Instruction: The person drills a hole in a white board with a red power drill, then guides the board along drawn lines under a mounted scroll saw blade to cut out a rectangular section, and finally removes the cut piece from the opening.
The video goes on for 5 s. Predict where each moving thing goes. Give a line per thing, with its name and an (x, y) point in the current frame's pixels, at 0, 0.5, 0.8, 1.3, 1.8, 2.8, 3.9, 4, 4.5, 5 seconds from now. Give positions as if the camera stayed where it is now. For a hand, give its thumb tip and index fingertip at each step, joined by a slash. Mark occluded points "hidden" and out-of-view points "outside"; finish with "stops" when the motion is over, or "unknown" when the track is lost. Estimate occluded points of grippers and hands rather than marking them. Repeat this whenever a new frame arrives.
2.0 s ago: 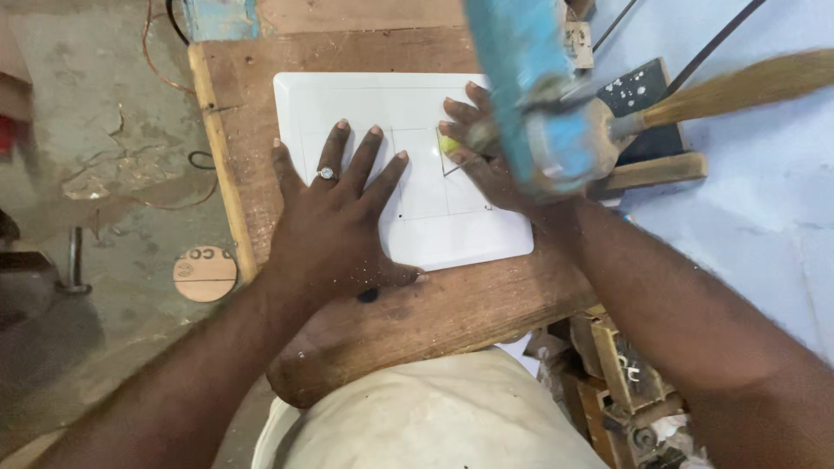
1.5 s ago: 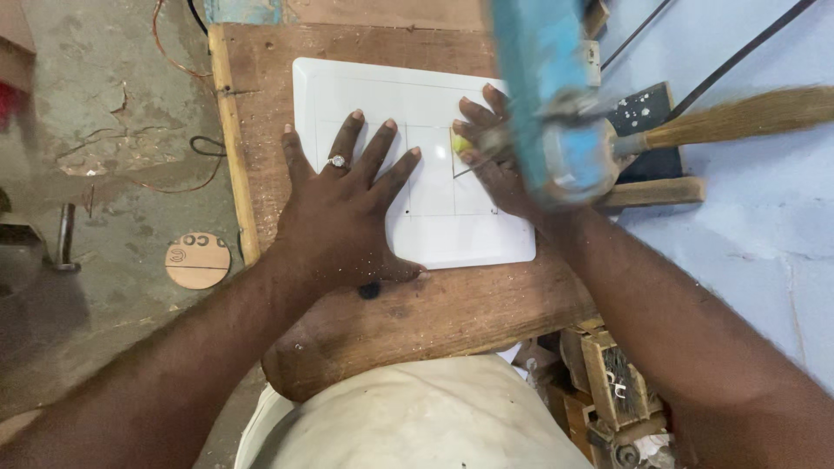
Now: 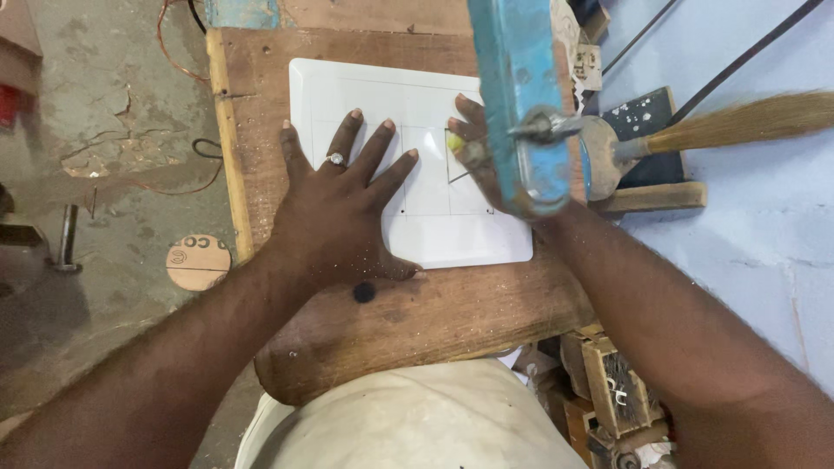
white plastic board: (414, 167) (413, 164) (413, 163) (417, 164) (416, 161) (418, 155) (418, 150) (418, 150) stops
left hand: (410, 286)/(414, 153) (409, 284)/(415, 150) (410, 280)/(412, 149) (409, 279)/(414, 147) (411, 278)/(417, 144) (409, 271)/(417, 138) (410, 265)/(414, 135) (409, 265)/(415, 135) (407, 263)/(414, 130) (406, 260)/(418, 127)
right hand: (491, 144)/(484, 97) (491, 137)/(480, 93) (461, 149)/(471, 99) (468, 195)/(467, 174) (465, 192)/(463, 171) (466, 178)/(465, 149) (468, 157)/(463, 131) (468, 156)/(463, 129) (468, 153)/(463, 126) (473, 147)/(505, 88)

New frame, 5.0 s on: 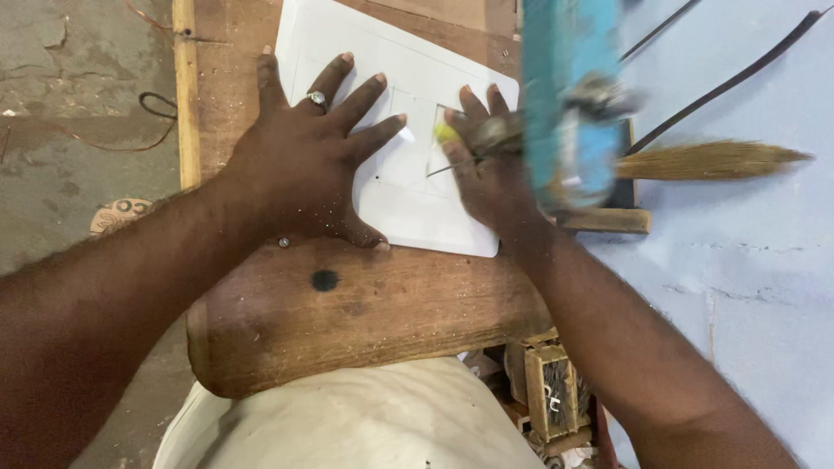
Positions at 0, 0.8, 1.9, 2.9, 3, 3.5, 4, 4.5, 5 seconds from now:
white plastic board: (397, 134) (399, 130) (400, 123) (396, 128) (397, 129) (443, 149) (455, 164) stops
left hand: (370, 254)/(399, 117) (369, 248)/(400, 111) (373, 241)/(403, 104) (397, 246)/(397, 118) (400, 243)/(396, 120) (404, 86)/(396, 31) (417, 129)/(408, 69) (419, 130)/(411, 69) (421, 121)/(417, 63)
right hand: (452, 147)/(492, 92) (451, 150)/(479, 96) (516, 125)/(489, 85) (471, 133)/(476, 88) (476, 128)/(478, 90) (485, 216)/(500, 195) (470, 242)/(473, 220) (445, 197)/(450, 168) (449, 195)/(452, 168)

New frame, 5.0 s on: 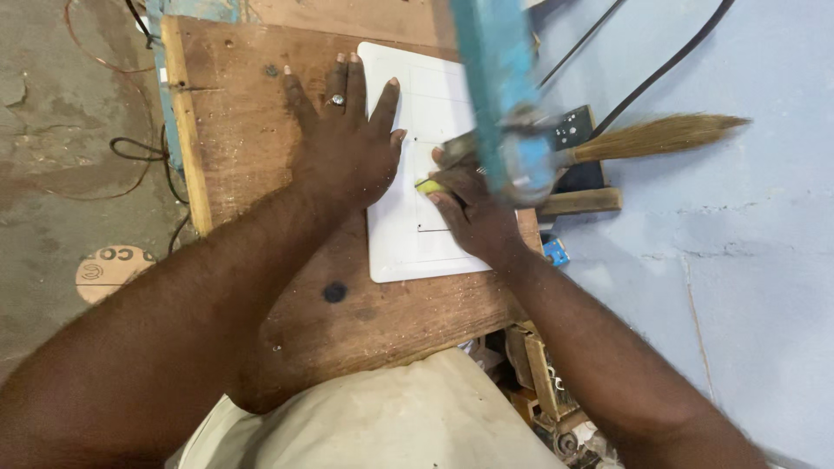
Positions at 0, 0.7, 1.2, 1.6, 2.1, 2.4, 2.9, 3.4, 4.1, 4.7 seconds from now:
white plastic board: (434, 163) (434, 161) (433, 159) (431, 159) (421, 160) (420, 160) (414, 157) (413, 152) (412, 144) (410, 141)
left hand: (399, 132)/(389, 80) (400, 122)/(391, 72) (400, 117)/(392, 67) (393, 118)/(384, 66) (383, 120)/(372, 66) (381, 120)/(369, 66) (377, 118)/(364, 65) (375, 110)/(361, 57) (374, 99)/(359, 46) (373, 93)/(357, 40)
right hand: (434, 197)/(434, 172) (432, 198)/(433, 178) (431, 198)/(432, 180) (435, 200)/(435, 179) (429, 206)/(430, 185) (425, 208)/(427, 186) (422, 209)/(423, 179) (424, 203)/(422, 180) (424, 203)/(419, 181) (424, 178)/(421, 158)

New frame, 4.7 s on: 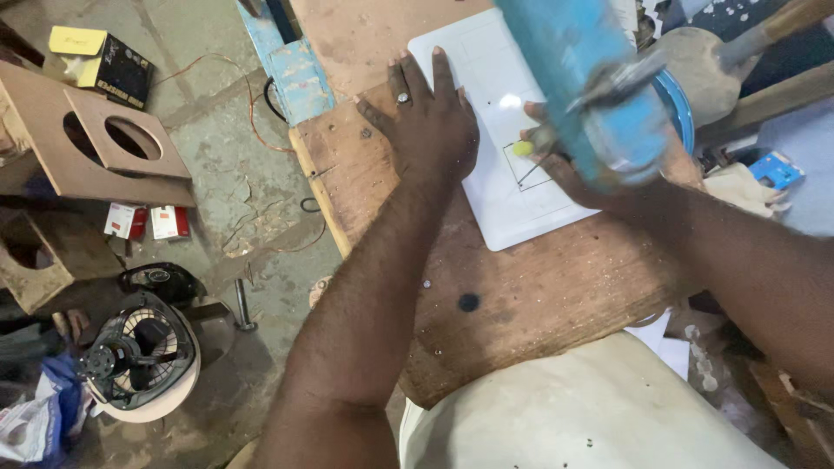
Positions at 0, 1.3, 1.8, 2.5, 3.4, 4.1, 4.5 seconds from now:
white plastic board: (512, 124) (522, 153) (521, 147) (519, 137) stops
left hand: (461, 93)/(432, 51) (475, 132)/(445, 86) (475, 123)/(445, 79) (474, 113)/(445, 68) (469, 108)/(440, 63) (463, 107)/(435, 64) (460, 110)/(432, 67)

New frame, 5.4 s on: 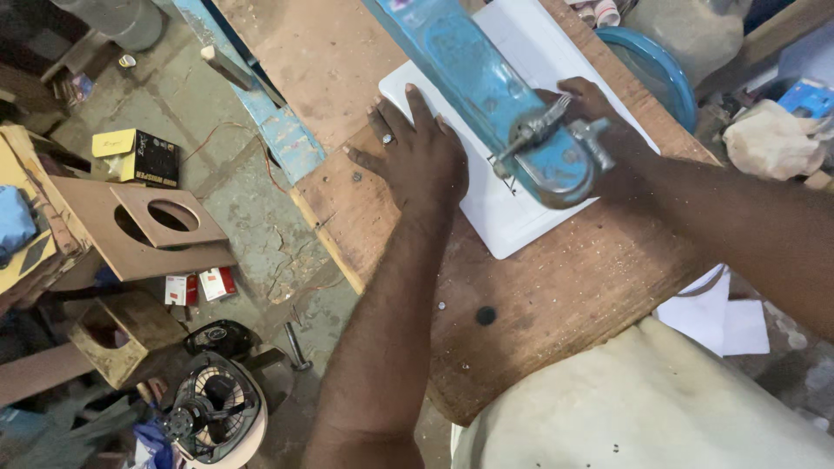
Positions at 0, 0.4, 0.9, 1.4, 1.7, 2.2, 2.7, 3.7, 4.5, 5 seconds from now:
white plastic board: (502, 130) (505, 126) (507, 120) (521, 144) (513, 129) (507, 121) (531, 155) (481, 139) (487, 135) (492, 127)
small white rectangular cut-out pieces: hidden hidden hidden (525, 189) (524, 185) (511, 173) (534, 200) (531, 187) stops
left hand: (440, 124)/(406, 91) (439, 118)/(406, 86) (439, 111)/(408, 78) (448, 131)/(418, 96) (443, 123)/(411, 90) (435, 112)/(404, 79) (457, 152)/(425, 116) (333, 163)/(295, 170) (510, 245)/(485, 195) (518, 238)/(487, 182)

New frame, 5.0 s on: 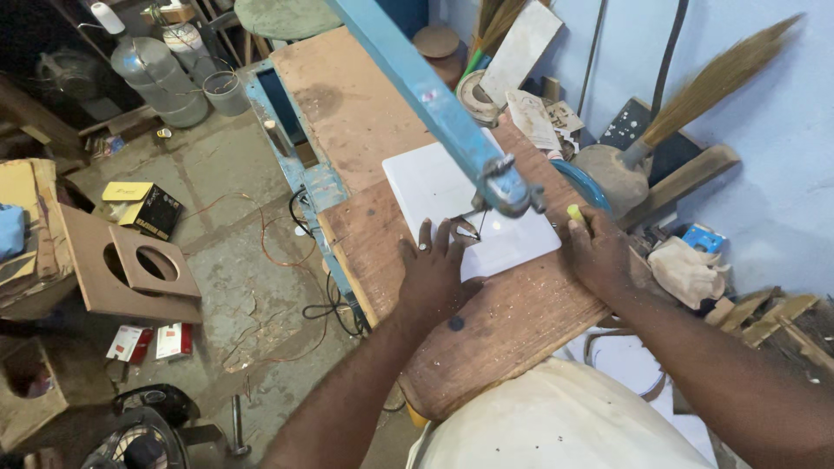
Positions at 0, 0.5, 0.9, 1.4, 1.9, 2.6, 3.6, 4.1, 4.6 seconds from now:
white plastic board: (469, 205) (482, 198) (482, 201) (480, 204) (472, 223) (468, 221) (475, 202) stops
small white rectangular cut-out pieces: (494, 221) (494, 221) (494, 221) hidden hidden (397, 94) (379, 112) stops
left hand: (483, 284)/(463, 238) (495, 287)/(472, 243) (491, 292)/(470, 243) (489, 292)/(464, 241) (490, 315)/(461, 254) (493, 313)/(462, 259) (503, 292)/(466, 240) (501, 289)/(463, 231) (501, 291)/(465, 221)
right hand: (575, 223)/(580, 209) (592, 214)/(602, 194) (540, 244)/(547, 212) (517, 216)/(514, 196) (507, 157)/(507, 139) (439, 109)/(437, 89) (539, 237)/(525, 213) (502, 236)/(486, 218) (491, 179)/(485, 162)

